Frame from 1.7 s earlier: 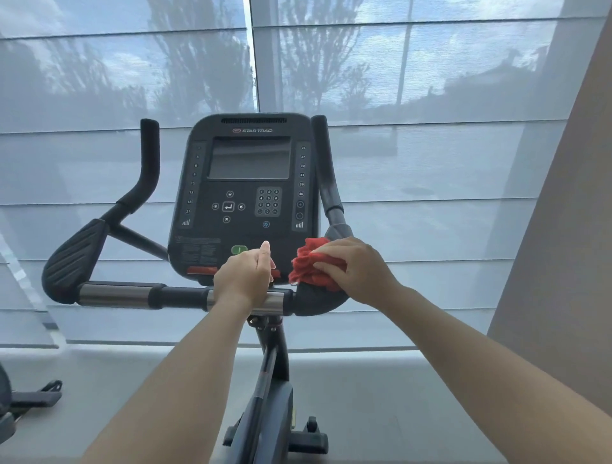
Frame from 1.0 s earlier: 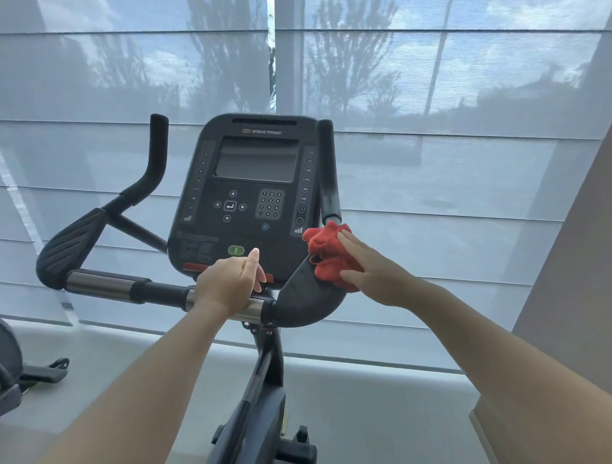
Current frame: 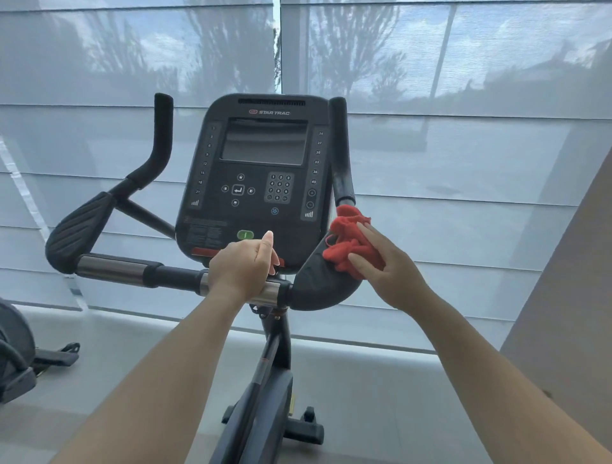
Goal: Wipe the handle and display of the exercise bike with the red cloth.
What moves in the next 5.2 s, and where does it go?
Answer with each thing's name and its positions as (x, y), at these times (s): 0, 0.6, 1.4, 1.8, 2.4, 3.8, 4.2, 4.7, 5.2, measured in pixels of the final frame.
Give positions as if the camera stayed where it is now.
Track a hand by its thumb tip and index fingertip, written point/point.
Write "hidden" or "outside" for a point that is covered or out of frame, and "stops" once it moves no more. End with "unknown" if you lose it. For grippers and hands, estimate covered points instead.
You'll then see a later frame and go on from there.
red cloth: (350, 242) (339, 276) (325, 277) (329, 263) (339, 235) (345, 150) (349, 168) (350, 172) (346, 185)
left hand: (265, 233)/(273, 266) (269, 232)/(274, 265) (278, 231)/(277, 265) (275, 232)/(273, 266) (283, 220)/(293, 227) (354, 150)/(328, 137) (357, 172)/(332, 154) (354, 174)/(334, 161) (325, 179)/(312, 164)
right hand: (351, 255)/(355, 221) (320, 292)/(341, 253) (299, 312)/(315, 275) (324, 271)/(327, 249) (337, 228)/(333, 199) (352, 86)/(332, 93) (354, 100)/(333, 92) (356, 95)/(336, 90) (344, 170)/(340, 159)

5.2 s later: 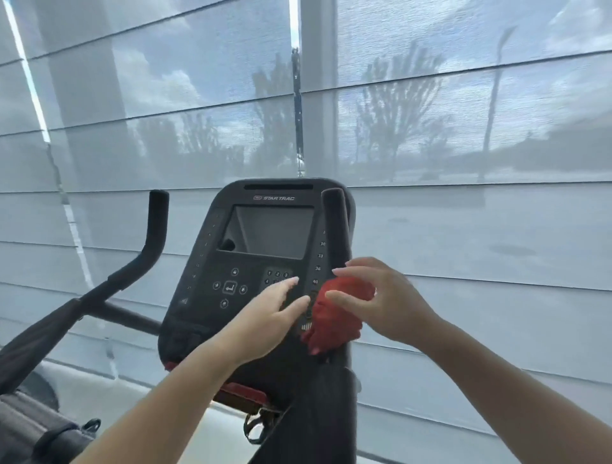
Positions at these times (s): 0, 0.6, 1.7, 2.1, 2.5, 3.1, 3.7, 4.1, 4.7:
red cloth: (335, 314) (347, 288) (337, 253) (340, 238) (344, 255) (340, 280) (336, 290) (349, 284) (346, 288)
right hand: (328, 296)/(330, 272) (355, 276)/(360, 261) (331, 260)/(335, 240) (334, 229)/(343, 198) (344, 241)/(345, 217) (348, 259)/(335, 248) (327, 285)/(340, 254) (351, 289)/(349, 260) (343, 297)/(341, 266)

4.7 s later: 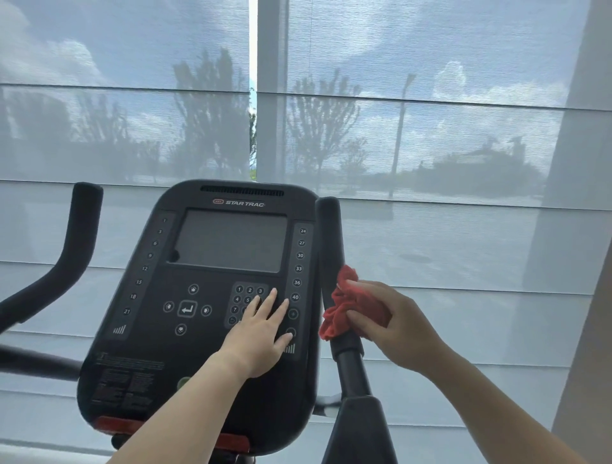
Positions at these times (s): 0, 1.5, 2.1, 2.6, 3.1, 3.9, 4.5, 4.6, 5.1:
red cloth: (350, 305) (335, 271) (351, 323) (363, 339) (315, 352) (308, 252) (324, 252) (325, 252) (326, 242)
left hand: (291, 330)/(287, 295) (285, 326)/(284, 293) (299, 299)/(300, 269) (377, 361)/(365, 323) (309, 321)/(303, 312) (288, 221)/(284, 222) (309, 246)/(314, 224) (312, 247)/(311, 221) (309, 221)/(315, 207)
right hand: (348, 315)/(342, 281) (332, 297)/(331, 247) (356, 348)/(349, 289) (400, 371)/(402, 308) (358, 417)/(359, 362) (336, 383)/(345, 349) (322, 368)/(328, 353) (331, 367)/(332, 357) (337, 364)/(351, 354)

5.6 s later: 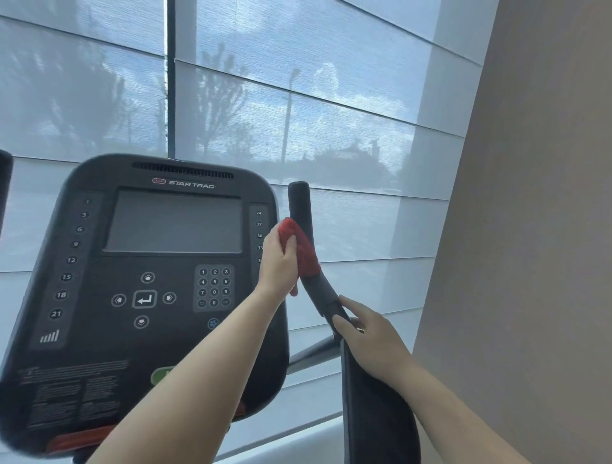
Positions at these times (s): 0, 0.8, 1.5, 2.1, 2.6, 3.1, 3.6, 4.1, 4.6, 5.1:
red cloth: (300, 252) (303, 270) (310, 298) (308, 299) (326, 272) (329, 280) (326, 283) (336, 274) (327, 269) (307, 255)
left hand: (291, 237)/(292, 227) (296, 257)/(295, 248) (306, 284)/(311, 281) (301, 276)/(306, 277) (334, 293)/(332, 263) (333, 285)/(318, 243) (283, 289)/(283, 264) (267, 317)/(261, 293) (257, 312)/(250, 284) (259, 308)/(251, 281)
right hand: (333, 315)/(323, 310) (337, 313)/(332, 309) (346, 320)/(337, 306) (359, 317)/(352, 301) (365, 280)/(359, 266) (344, 269)/(342, 253) (323, 273)/(320, 270) (340, 269)/(343, 265) (334, 260)/(334, 257) (310, 253)/(314, 231)

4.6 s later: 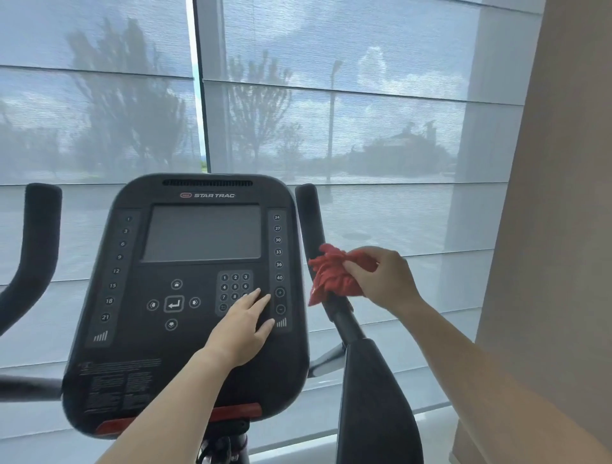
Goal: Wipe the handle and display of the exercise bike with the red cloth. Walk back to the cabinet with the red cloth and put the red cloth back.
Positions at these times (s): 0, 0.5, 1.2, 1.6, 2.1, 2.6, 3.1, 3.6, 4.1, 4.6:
red cloth: (336, 273) (317, 259) (361, 329) (354, 380) outside outside outside hidden hidden hidden
left hand: (272, 316)/(267, 288) (275, 312)/(269, 285) (304, 284)/(299, 259) (291, 325)/(285, 304) (282, 372)/(275, 350) outside/(512, 420) outside outside unknown
right hand: (342, 263)/(343, 260) (318, 257)/(323, 234) (364, 325)/(358, 312) (354, 385)/(342, 375) outside outside outside outside unknown

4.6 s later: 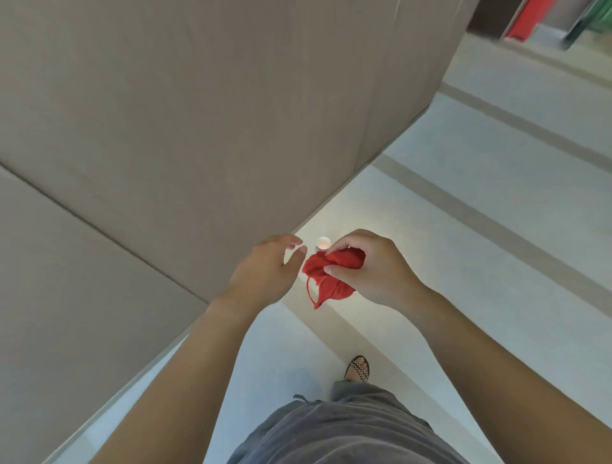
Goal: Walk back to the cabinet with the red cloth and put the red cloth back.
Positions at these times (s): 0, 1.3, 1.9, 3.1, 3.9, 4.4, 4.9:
red cloth: (332, 274) outside outside outside outside outside outside
left hand: (301, 243)/(303, 238) outside/(602, 90) outside outside outside outside outside
right hand: (327, 271)/(326, 259) outside outside outside outside outside outside

